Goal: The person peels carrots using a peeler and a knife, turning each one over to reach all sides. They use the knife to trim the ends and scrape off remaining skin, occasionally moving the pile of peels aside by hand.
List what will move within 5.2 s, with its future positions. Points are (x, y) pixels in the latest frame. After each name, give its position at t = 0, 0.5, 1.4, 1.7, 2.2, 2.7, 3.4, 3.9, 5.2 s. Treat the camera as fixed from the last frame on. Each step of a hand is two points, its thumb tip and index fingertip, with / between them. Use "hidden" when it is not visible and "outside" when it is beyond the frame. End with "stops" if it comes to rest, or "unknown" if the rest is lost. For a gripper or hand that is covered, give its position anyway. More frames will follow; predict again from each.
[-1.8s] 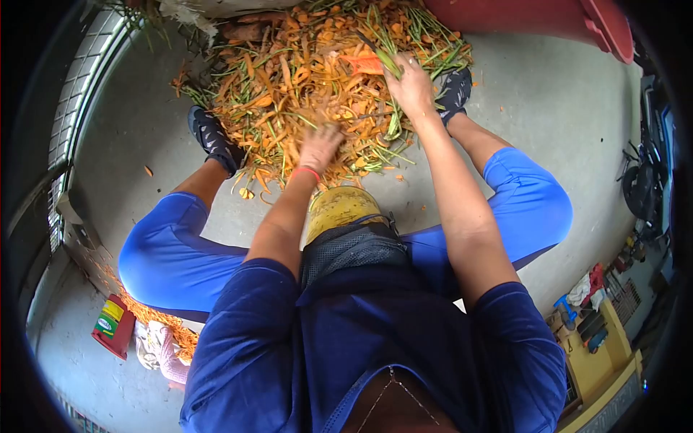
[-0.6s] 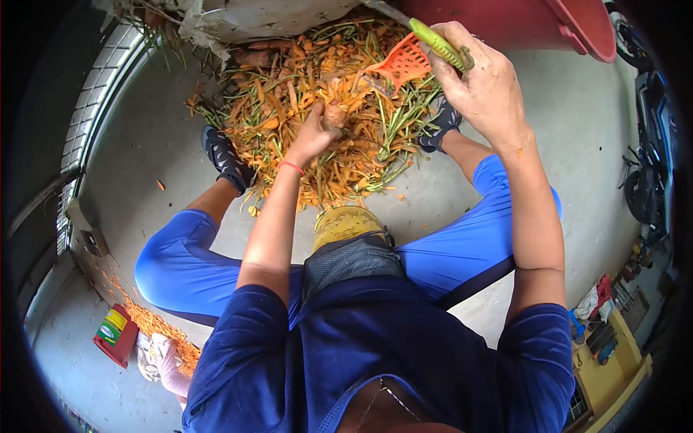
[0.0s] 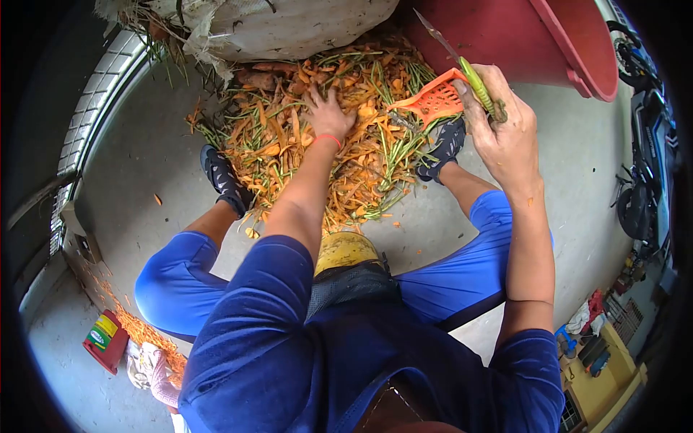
green-handled knife: (462, 63) (447, 65) (490, 64) (484, 66) (450, 69) (438, 68) (466, 70) (469, 68) (515, 62)
orange plastic peeler: (432, 102) (418, 105) (446, 99) (438, 104) (411, 112) (404, 113) (419, 115) (417, 116) (423, 79)
short thick carrot: (321, 147) (315, 154) (315, 154) (315, 154) (315, 154) (315, 154) (315, 154) (315, 154) (293, 120)
pile of carrot peels and stems: (319, 135) (319, 140) (326, 139) (328, 139) (322, 149) (324, 147) (321, 146) (330, 156) (330, 156)
left hand: (352, 110)/(331, 88) (382, 192)/(379, 171) (400, 154)/(396, 132) (331, 114)/(316, 94) (293, 195)/(268, 187) (276, 160)/(268, 154) (292, 163)/(289, 151) (329, 178)/(324, 149) (292, 153)/(307, 125)
right hand: (462, 95)/(464, 73) (452, 96)/(454, 77) (481, 95)/(486, 76) (473, 95)/(479, 75) (448, 100)/(450, 82) (441, 99)/(443, 82) (458, 104)/(461, 87) (456, 104)/(458, 84) (492, 61)/(469, 49)

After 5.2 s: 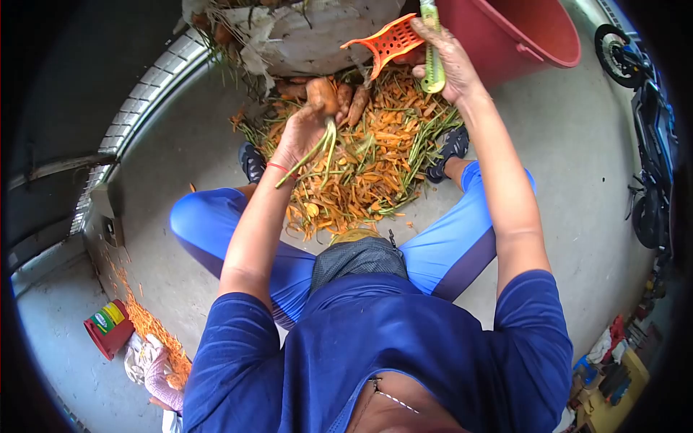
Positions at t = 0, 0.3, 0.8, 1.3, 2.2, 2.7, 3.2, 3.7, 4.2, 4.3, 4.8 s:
green-handled knife: (431, 24) (435, 12) (381, 15) (389, 16) (413, 20) (413, 25) (382, 44) (407, 19) (389, 24) (387, 24) (404, 26)
orange plastic peeler: (387, 42) (368, 34) (341, 58) (343, 58) (365, 54) (349, 49) (335, 61) (357, 42) (337, 65) (337, 64) (357, 65)
short thick carrot: (322, 96) (303, 73) (324, 72) (337, 85) (347, 82) (287, 53) (283, 54) (318, 60) (320, 60) (321, 62) (338, 84)
left hand: (320, 104)/(331, 95) (320, 105)/(320, 84) (319, 105)/(328, 89) (318, 110)/(321, 109) (328, 102)/(339, 91) (309, 71)/(298, 66) (308, 71)/(283, 62) (294, 71)/(316, 85) (294, 76)/(311, 82) (295, 78)/(310, 87) (310, 85)/(322, 99)
right hand: (414, 24)/(409, 26) (387, 22)/(391, 24) (344, 42)/(352, 47) (350, 32)/(356, 30) (372, 36)/(375, 36) (372, 39)/(375, 37) (350, 60)/(353, 52) (372, 38)/(375, 36) (349, 49)/(357, 54) (349, 51)/(358, 56) (368, 51)/(373, 50)

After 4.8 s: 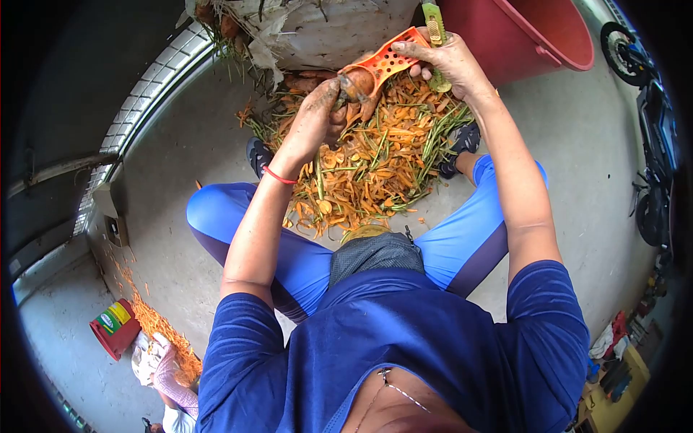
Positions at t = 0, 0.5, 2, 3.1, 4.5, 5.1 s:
green-handled knife: (434, 24) (415, 23) (424, 18) (474, 14) (438, 13) (494, 18)
orange plastic peeler: (384, 63) (361, 65) (371, 56) (434, 28) (391, 48) (450, 28)
short thick carrot: (358, 80) (341, 70) (347, 66) (358, 75) (361, 58) (347, 66)
left hand: (334, 82)/(346, 97) (317, 79)/(322, 101) (326, 90)/(332, 95) (326, 100)/(334, 105) (347, 89)/(339, 87) (323, 95)/(323, 94)
right hand: (397, 49)/(400, 47) (373, 50)/(378, 51) (383, 41)/(389, 42) (445, 14)/(449, 19) (403, 37)/(404, 38) (461, 24)/(466, 28)

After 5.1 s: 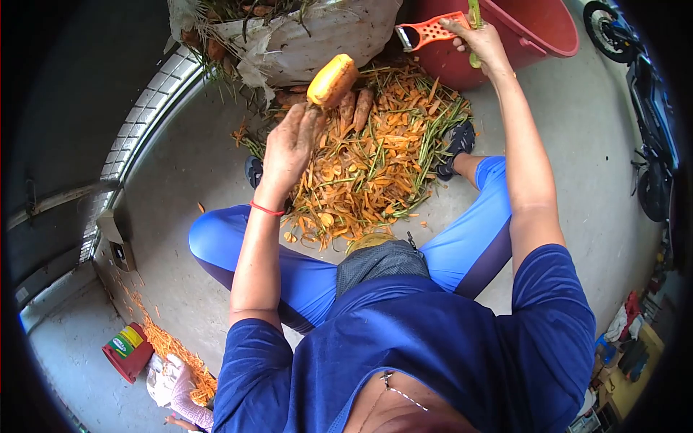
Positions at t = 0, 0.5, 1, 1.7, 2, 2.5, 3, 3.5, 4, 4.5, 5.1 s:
green-handled knife: (474, 15) (410, 29) (421, 15) (443, 17) (413, 25) (448, 22) (414, 22) (396, 22) (409, 33) (394, 22) (401, 20)
orange plastic peeler: (432, 30) (369, 73) (368, 57) (394, 40) (366, 68) (406, 44) (368, 63) (353, 65) (373, 73) (347, 67) (354, 63)
short thick carrot: (332, 81) (348, 87) (330, 78) (330, 75) (334, 78) (345, 90) (335, 88) (328, 81) (353, 90) (324, 77) (324, 73)
left hand: (312, 113)/(312, 111) (330, 118)/(325, 112) (311, 109)/(319, 114) (310, 109)/(317, 117) (316, 107)/(325, 118) (318, 111)/(332, 125) (310, 111)/(326, 124) (307, 105)/(324, 112) (328, 106)/(338, 123) (297, 103)/(313, 115) (300, 100)/(302, 117)
right hand: (442, 25)/(448, 29) (377, 59)/(385, 60) (381, 42)/(384, 41) (405, 30)/(410, 33) (374, 52)/(378, 53) (415, 35)/(420, 39) (375, 48)/(382, 49) (359, 51)/(371, 54) (383, 58)/(389, 60) (357, 53)/(362, 53) (364, 46)/(367, 50)

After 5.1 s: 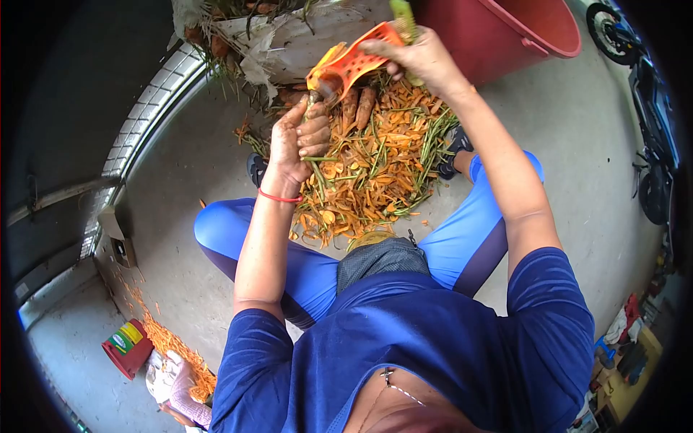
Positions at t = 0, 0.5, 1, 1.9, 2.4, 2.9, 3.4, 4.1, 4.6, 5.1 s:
green-handled knife: (404, 19) (472, 14) (441, 16) (420, 13) (438, 33) (401, 47) (352, 94) (347, 102) (352, 76) (381, 51)
orange plastic peeler: (357, 61) (426, 22) (389, 35) (374, 51) (409, 58) (365, 100) stops
short thick carrot: (327, 70) (331, 73) (321, 77) (326, 74) (329, 80) (358, 81) (315, 105) (322, 106) (331, 105) (343, 66)
left hand: (303, 97)/(305, 114) (301, 100)/(304, 122) (300, 102)/(303, 110) (305, 102)/(303, 118) (301, 112)/(302, 128) (340, 114)/(348, 125) (336, 117)/(321, 96) (340, 122)/(328, 102) (338, 114)/(317, 83) (310, 88)/(325, 80)
right hand: (367, 45)/(370, 48) (438, 17)/(443, 24) (401, 27)/(403, 29) (382, 38)/(389, 41) (414, 49)/(426, 55) (385, 65)/(377, 76) (356, 109)/(368, 93) (354, 113)/(359, 99) (340, 118)/(344, 89) (351, 73)/(352, 70)

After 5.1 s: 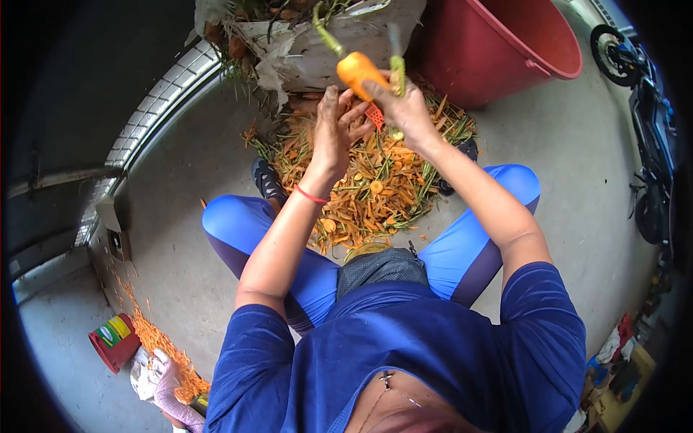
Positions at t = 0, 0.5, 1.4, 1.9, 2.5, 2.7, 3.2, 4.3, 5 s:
green-handled knife: (397, 65) (356, 121) (393, 80) (456, 63) (473, 54) (404, 108) (372, 102) (432, 114) (435, 103)
orange plastic peeler: (374, 115) (374, 115) (374, 115) (374, 115) (374, 115) (374, 115) (381, 117) (414, 123) (409, 97)
short thick carrot: (362, 76) (334, 117) (377, 108) (428, 78) hidden hidden hidden hidden hidden
long dirty carrot with stems: (371, 123) (371, 123) (371, 123) (371, 123) (371, 123) (371, 123) (371, 123) (366, 146) (361, 155)
left hand: (330, 93)/(341, 88) (351, 130)/(335, 114) (378, 126)/(366, 84) (348, 108)/(345, 101) (339, 145)/(335, 140) (343, 125)/(340, 119) (361, 126)/(355, 119) (358, 164)/(362, 165) (360, 179)/(365, 181)
right hand: (370, 82)/(368, 81) (365, 129)/(372, 119) (379, 97)/(381, 103) (435, 73)/(442, 76) (450, 51)/(445, 55) (395, 110)/(395, 109) (374, 110)/(374, 98) (424, 117)/(430, 115) (416, 101)/(421, 98)

